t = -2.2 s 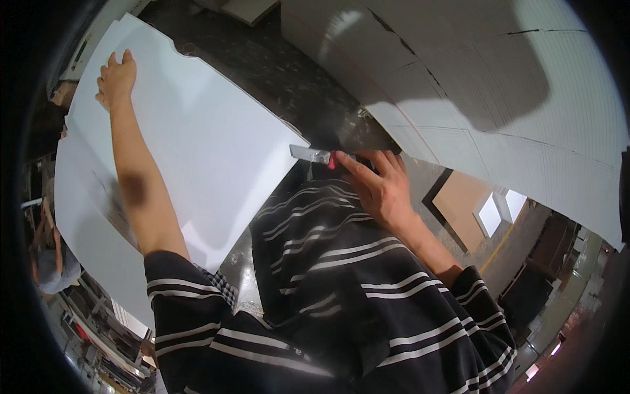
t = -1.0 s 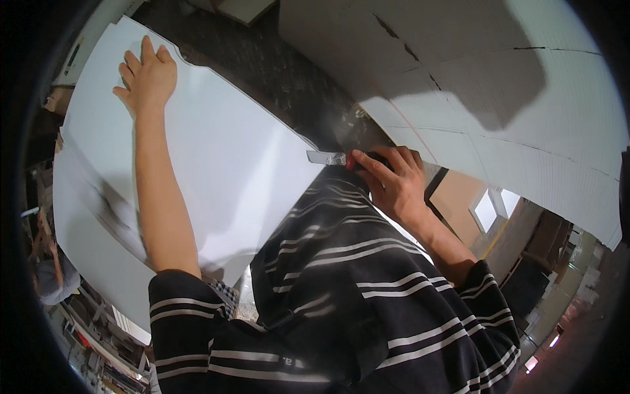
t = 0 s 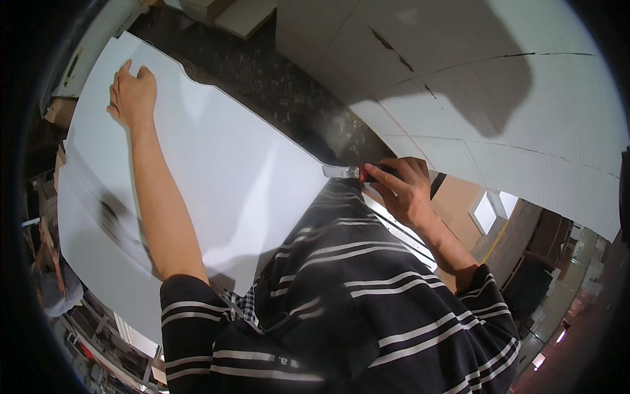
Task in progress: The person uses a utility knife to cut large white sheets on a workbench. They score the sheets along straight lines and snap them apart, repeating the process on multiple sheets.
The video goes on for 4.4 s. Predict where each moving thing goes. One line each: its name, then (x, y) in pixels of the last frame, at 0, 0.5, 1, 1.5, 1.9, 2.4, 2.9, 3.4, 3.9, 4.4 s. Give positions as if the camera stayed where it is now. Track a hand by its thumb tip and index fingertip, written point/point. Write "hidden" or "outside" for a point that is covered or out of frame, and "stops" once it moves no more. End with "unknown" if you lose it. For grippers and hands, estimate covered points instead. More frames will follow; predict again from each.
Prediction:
red and black utility knife: (365, 173) (359, 168) (344, 159) (299, 130) (261, 100) (240, 83) (220, 72) (219, 77) (202, 67) (195, 56)
left hand: (139, 70)/(127, 63) (142, 71)/(128, 60) (149, 75)/(132, 57) (148, 73)/(129, 58) (145, 71)/(125, 59) (133, 73)/(113, 66) (127, 82)/(105, 70) (116, 81)/(98, 81) (121, 85)/(99, 75) (126, 84)/(102, 74)
right hand: (374, 186)/(366, 167) (370, 179)/(361, 161) (356, 168)/(342, 149) (318, 140)/(301, 119) (277, 108)/(264, 93) (259, 86)/(242, 73) (236, 71)/(220, 64) (233, 80)/(221, 71) (214, 71)/(205, 61) (205, 61)/(197, 51)

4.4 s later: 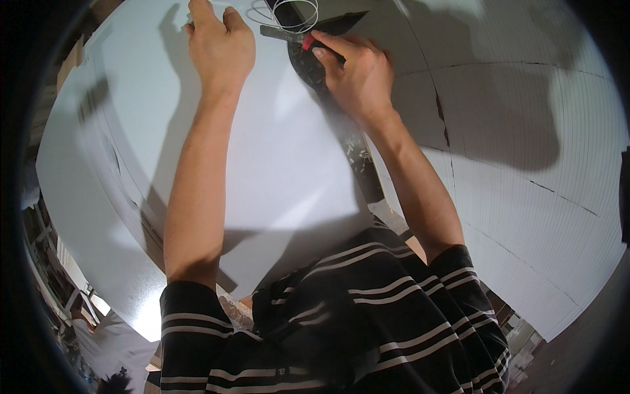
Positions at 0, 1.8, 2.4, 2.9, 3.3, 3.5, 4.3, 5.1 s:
red and black utility knife: (309, 41) outside (355, 56) outside outside outside (315, 52) (278, 32)
left hand: (222, 17)/outside (288, 38)/outside (221, 15)/outside (148, 51)/(140, 49) (147, 52)/(141, 50) (148, 51)/(142, 49) (150, 50)/(143, 47) (151, 44)/(145, 43)
right hand: (316, 53)/(315, 39) outside (337, 53)/(343, 43) outside outside outside (287, 72)/(260, 76) (259, 30)/(235, 21)

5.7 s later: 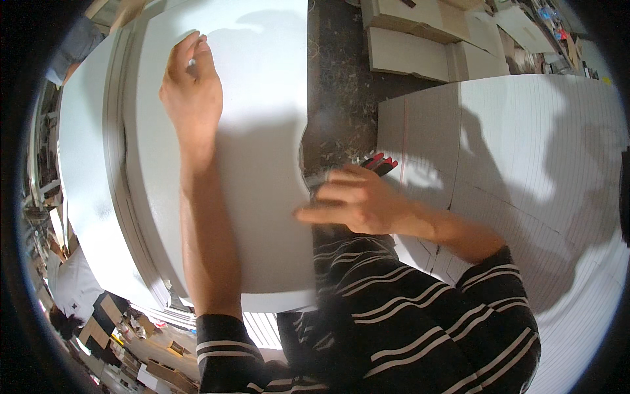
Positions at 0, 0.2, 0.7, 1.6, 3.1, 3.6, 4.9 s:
red and black utility knife: (354, 174) (337, 145) (345, 105) (350, 145) (365, 169) (367, 278) (382, 278)
white notched panel: (226, 148) (226, 148) (226, 148) (226, 148) (226, 148) (226, 148) (277, 196)
left hand: (201, 44)/(198, 34) (200, 48)/(192, 37) (190, 63)/(162, 56) unknown
right hand: (324, 209)/(296, 217) (323, 151)/(303, 132) (334, 109)/(324, 84) (322, 152)/(295, 147) (333, 188)/(306, 188) (343, 308)/(318, 307) (366, 276)/(356, 266)

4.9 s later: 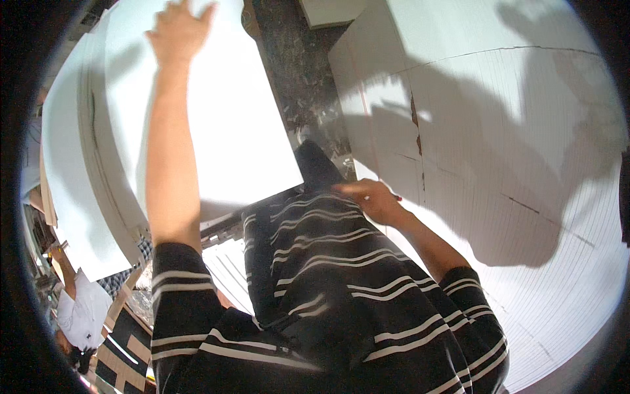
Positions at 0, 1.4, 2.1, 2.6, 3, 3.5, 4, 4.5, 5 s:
red and black utility knife: (369, 194) (284, 12) (102, 105) (123, 112) (105, 135) (135, 124) (156, 133) (192, 73) hidden
white notched panel: (202, 103) (159, 99) (52, 140) (94, 134) (76, 143) (71, 152) (70, 153) (72, 137) (72, 137)
left hand: (210, 11)/outside (211, 207)/(221, 170) (67, 197)/(67, 197) (99, 233)/(101, 238) (87, 211)/(78, 214) (95, 226)/(84, 219) (87, 225)/(77, 214) (102, 220)/(105, 213) (128, 253)/(130, 248)
right hand: (350, 197)/(335, 188) (263, 16)/(270, 24) (115, 83)/(130, 68) (130, 93)/(144, 56) (115, 117)/(121, 91) (125, 116)/(133, 86) (128, 119)/(141, 98) (148, 56)/(169, 24) (105, 162)/(108, 156)

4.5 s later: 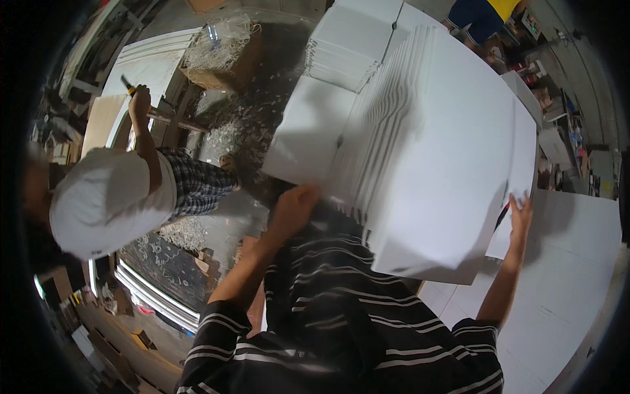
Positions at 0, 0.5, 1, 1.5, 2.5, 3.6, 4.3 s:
red and black utility knife: (503, 214) hidden hidden hidden (523, 243) (476, 273) (494, 275)
white notched panel: (308, 130) (308, 130) (316, 140) (316, 136) (364, 83) (494, 211) (503, 217)
left hand: (314, 194)/(316, 187) (256, 229)/(255, 223) (231, 268)/(228, 267) (240, 262)/(237, 261) (263, 83)/(268, 80) (478, 206)/(468, 185) (503, 223)/(496, 224)
right hand: (512, 191)/(522, 186) (314, 125)/(318, 123) (335, 143)/(343, 150) (336, 138)/(343, 143) (466, 43)/(472, 60) (491, 276)/(483, 268) (500, 276)/(500, 271)

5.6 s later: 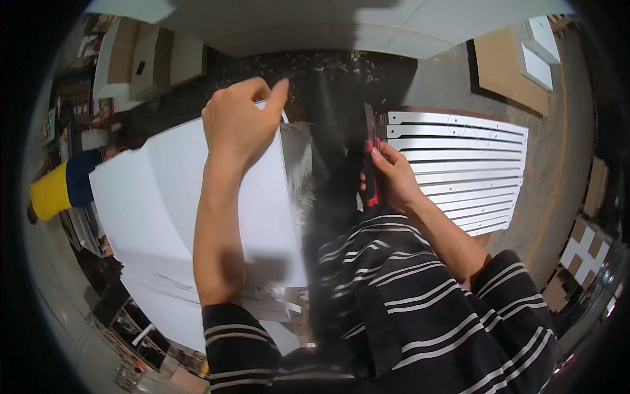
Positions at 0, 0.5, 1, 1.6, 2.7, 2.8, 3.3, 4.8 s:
red and black utility knife: (371, 158) (290, 142) (291, 130) (290, 141) (288, 133) (286, 132) (286, 135) (374, 125)
left hand: (272, 82)/(262, 101) (226, 70)/(222, 89) (231, 71)/(225, 92) (232, 68)/(226, 87) (216, 73)/(222, 84) (217, 73)/(222, 84) (222, 73)/(227, 85) (106, 159)/(103, 166)
right hand: (373, 148)/(362, 151) (291, 158)/(290, 124) (292, 142)/(292, 116) (294, 155)/(294, 141) (284, 148)/(284, 119) (282, 148)/(282, 121) (282, 148)/(280, 125) (375, 133)/(348, 114)

